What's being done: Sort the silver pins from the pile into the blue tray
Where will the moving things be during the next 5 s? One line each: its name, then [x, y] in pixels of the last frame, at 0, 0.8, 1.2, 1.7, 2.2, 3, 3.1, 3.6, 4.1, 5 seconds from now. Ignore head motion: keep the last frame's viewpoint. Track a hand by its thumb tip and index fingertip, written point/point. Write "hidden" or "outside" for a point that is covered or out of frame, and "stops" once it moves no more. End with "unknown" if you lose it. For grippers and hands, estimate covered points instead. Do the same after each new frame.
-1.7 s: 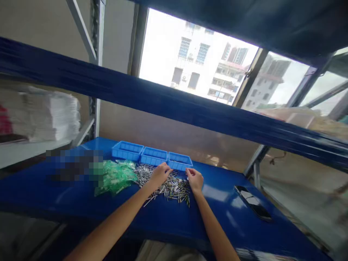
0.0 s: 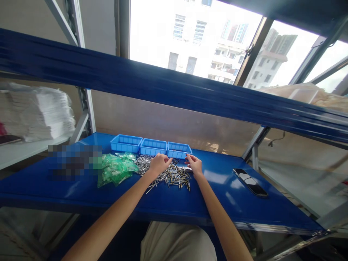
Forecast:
silver pin: [174, 159] [176, 158] [176, 158] [180, 153] hidden hidden hidden hidden hidden hidden
left hand: [173, 158]/[169, 164] [175, 158]/[174, 158] [174, 158]/[172, 161] [167, 154]/[166, 157] [168, 156]/[168, 156] [172, 158]/[171, 153] [171, 158]/[169, 149] [165, 158]/[163, 148] [165, 158]/[163, 149] [167, 156]/[169, 154]
right hand: [187, 154]/[185, 155] [179, 157]/[176, 157] [179, 155]/[177, 156] [183, 153]/[180, 152] [177, 160]/[177, 158] [174, 167]/[175, 157] [177, 162]/[181, 151] [181, 160]/[184, 152] [182, 160]/[184, 153] [176, 164]/[177, 161]

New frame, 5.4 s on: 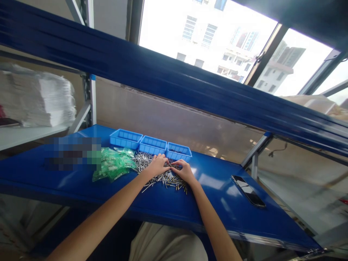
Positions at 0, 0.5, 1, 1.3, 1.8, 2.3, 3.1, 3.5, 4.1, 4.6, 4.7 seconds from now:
silver pin: hidden [171, 165] [172, 162] [174, 160] [177, 160] [176, 158] [173, 152] hidden hidden hidden hidden
left hand: [170, 166]/[169, 165] [170, 165]/[169, 166] [174, 162]/[171, 163] [173, 159]/[173, 158] [176, 161]/[176, 159] [175, 158]/[175, 158] [168, 149]/[167, 149] [168, 153]/[168, 151] [173, 163]/[174, 160] [175, 158]/[174, 159] [176, 161]/[175, 162]
right hand: [171, 167]/[171, 165] [174, 165]/[173, 165] [172, 164]/[171, 164] [175, 160]/[175, 156] [179, 157]/[178, 154] [178, 158]/[177, 155] [180, 155]/[180, 148] [177, 163]/[177, 161] [176, 163]/[175, 163] [177, 158]/[176, 157] [177, 157]/[175, 157]

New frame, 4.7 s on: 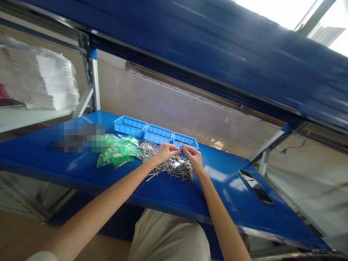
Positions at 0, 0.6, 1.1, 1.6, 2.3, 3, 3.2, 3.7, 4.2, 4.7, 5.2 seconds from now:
pile of silver pins: [167, 162] [167, 162] [167, 162] [167, 162] [167, 162] [166, 158] [164, 158] [162, 157] stops
left hand: [182, 152]/[180, 152] [180, 154]/[178, 154] [178, 147]/[176, 148] [173, 153]/[174, 153] [178, 164]/[180, 161] [195, 188]/[199, 185] [193, 181]/[198, 173] [188, 171]/[190, 167] [187, 166]/[186, 162] [187, 159]/[187, 158] [185, 153]/[185, 153]
right hand: [184, 148]/[181, 147] [181, 150]/[180, 149] [182, 151]/[179, 152] [187, 148]/[186, 147] [181, 155]/[184, 153] [191, 153]/[189, 152] [189, 154]/[190, 155] [184, 155]/[184, 156] [183, 154]/[182, 152] [183, 154]/[184, 149] [185, 150]/[185, 146]

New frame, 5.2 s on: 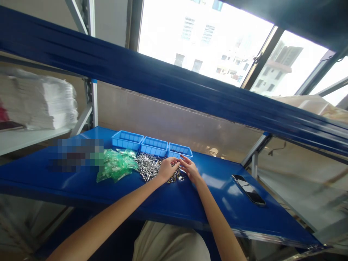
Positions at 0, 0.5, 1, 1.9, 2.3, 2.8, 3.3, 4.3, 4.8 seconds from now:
left hand: [180, 162]/[180, 162] [179, 159]/[178, 158] [181, 164]/[181, 158] [176, 155]/[177, 154] [177, 156]/[177, 154] [179, 156]/[178, 156] [177, 154]/[176, 155] [180, 162]/[180, 159] [182, 177]/[179, 173]

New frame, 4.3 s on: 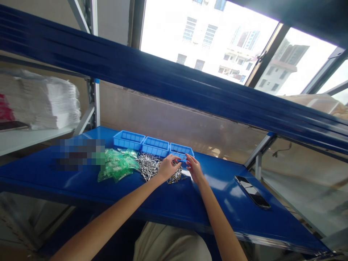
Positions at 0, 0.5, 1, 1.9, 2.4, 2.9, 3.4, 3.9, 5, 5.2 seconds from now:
left hand: [181, 162]/[181, 160] [184, 178]/[181, 174] [181, 174]/[179, 174] [179, 155]/[176, 156] [180, 157]/[177, 158] [178, 155]/[176, 156] [179, 156]/[178, 158] [180, 157]/[178, 159] [175, 155]/[177, 158] [176, 156]/[177, 157]
right hand: [187, 156]/[185, 155] [184, 156]/[183, 157] [184, 156]/[183, 154] [177, 162]/[174, 163] [183, 156]/[181, 156] [183, 156]/[180, 155] [183, 157]/[179, 155] [182, 157]/[180, 154] [184, 157]/[182, 156] [183, 158]/[181, 158]

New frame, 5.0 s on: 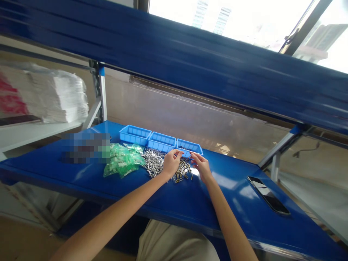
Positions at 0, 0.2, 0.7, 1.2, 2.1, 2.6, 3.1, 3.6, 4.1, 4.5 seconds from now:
left hand: [183, 151]/[184, 154] [183, 152]/[184, 154] [186, 155]/[182, 158] [184, 151]/[181, 155] [183, 151]/[182, 152] [184, 152]/[183, 153] [186, 152]/[182, 154] [185, 153]/[184, 153] [185, 153]/[184, 153] [189, 156]/[184, 159]
right hand: [192, 154]/[189, 153] [190, 155]/[188, 154] [193, 154]/[191, 154] [193, 153]/[193, 148] [184, 162]/[185, 161] stops

